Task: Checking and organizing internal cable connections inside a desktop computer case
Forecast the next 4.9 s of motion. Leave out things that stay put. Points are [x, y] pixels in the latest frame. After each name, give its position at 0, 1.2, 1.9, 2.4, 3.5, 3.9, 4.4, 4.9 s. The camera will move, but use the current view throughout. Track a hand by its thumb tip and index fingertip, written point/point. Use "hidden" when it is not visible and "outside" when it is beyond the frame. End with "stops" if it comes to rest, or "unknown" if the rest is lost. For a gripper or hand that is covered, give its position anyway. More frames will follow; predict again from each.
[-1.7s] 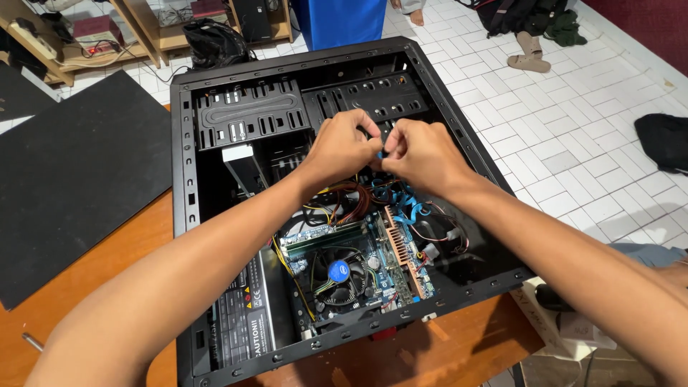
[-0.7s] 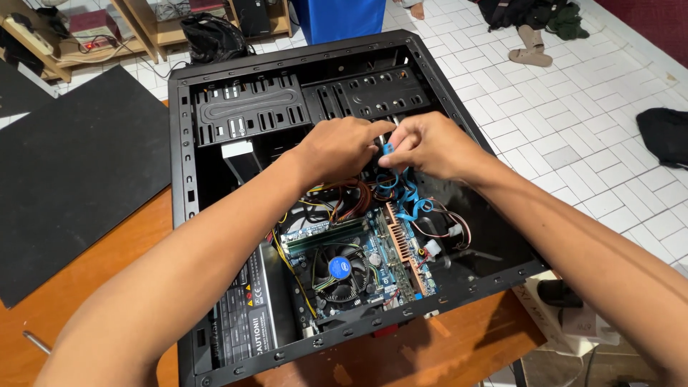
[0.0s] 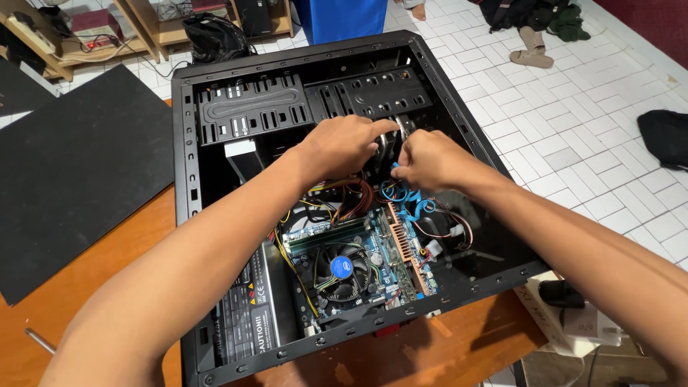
left hand: [375, 144]/[393, 127] [373, 144]/[404, 117] [380, 148]/[406, 124] [380, 149]/[404, 125] [366, 136]/[375, 117] [283, 129]/[289, 126] [270, 129]/[276, 125] [272, 131]/[277, 129]
right hand: [395, 175]/[403, 180] [400, 170]/[402, 171] [402, 168]/[403, 168] [401, 165]/[405, 167] [392, 165]/[405, 169] [391, 165]/[405, 166] [383, 157]/[401, 160] [381, 147]/[402, 143]

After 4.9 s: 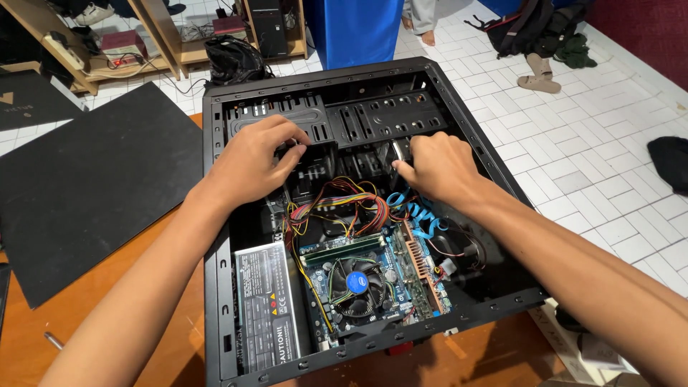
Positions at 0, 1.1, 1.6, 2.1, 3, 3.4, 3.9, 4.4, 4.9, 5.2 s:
red-handled screwdriver: [399, 348] [399, 348] [399, 348] [399, 348] hidden hidden [364, 88] [415, 54] [417, 71] [414, 75]
left hand: [300, 149]/[304, 146] [297, 145]/[303, 143] [234, 176]/[240, 162] outside outside/[413, 366] unknown
right hand: [399, 166]/[420, 163] [396, 169]/[399, 132] [384, 149]/[396, 139] [381, 145]/[402, 133] [381, 153]/[397, 129] [385, 136]/[388, 122] [358, 130]/[361, 120] [399, 53]/[404, 65] [403, 73]/[413, 72] [400, 84]/[409, 72]

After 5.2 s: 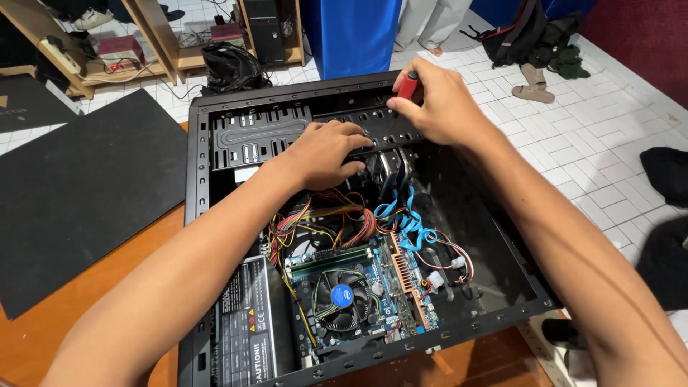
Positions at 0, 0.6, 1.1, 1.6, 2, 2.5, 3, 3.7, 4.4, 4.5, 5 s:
red-handled screwdriver: [404, 94] [399, 100] [398, 99] [394, 94] [394, 97] [388, 96] [392, 104] [399, 95] [386, 76] [387, 76] [375, 74]
left hand: [363, 166]/[372, 144] [361, 169]/[369, 145] [360, 169]/[367, 146] [362, 187]/[391, 160] [361, 191]/[391, 160] [361, 196]/[387, 157] stops
right hand: [390, 101]/[399, 90] [379, 79]/[415, 88] [391, 82]/[417, 86] [391, 88]/[403, 90] [388, 94]/[399, 87] [382, 97]/[391, 92] [379, 91]/[395, 76] [382, 89]/[412, 95] [382, 65]/[397, 69] [382, 65]/[397, 68] [379, 76]/[380, 67]

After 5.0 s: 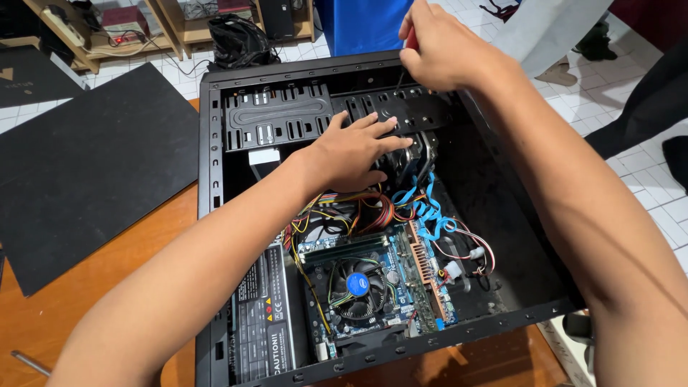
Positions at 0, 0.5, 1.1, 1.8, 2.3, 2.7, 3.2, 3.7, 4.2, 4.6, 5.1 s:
right hand: [407, 51]/[409, 41] [416, 35]/[426, 41] [387, 41]/[416, 25] [403, 37]/[408, 29] [400, 49]/[426, 54] [404, 52]/[428, 59] [391, 49]/[419, 44] [389, 57]/[419, 50] [398, 48]/[422, 52] [402, 52]/[419, 36] [407, 52]/[416, 45]

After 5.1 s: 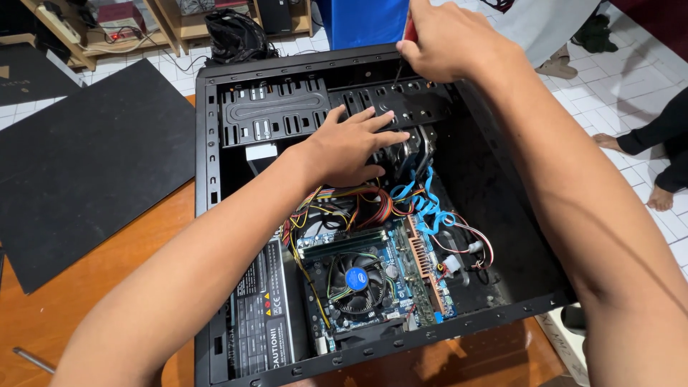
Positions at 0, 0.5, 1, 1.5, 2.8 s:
red-handled screwdriver: [409, 38] [407, 37] [413, 37] [416, 38] outside
left hand: [381, 173]/[407, 136] [380, 173]/[406, 136] [382, 174]/[405, 136] [382, 174]/[405, 137] [372, 161]/[386, 123]
right hand: [405, 44]/[414, 38] [397, 45]/[414, 34] [403, 50]/[419, 31] [404, 46]/[425, 34] outside

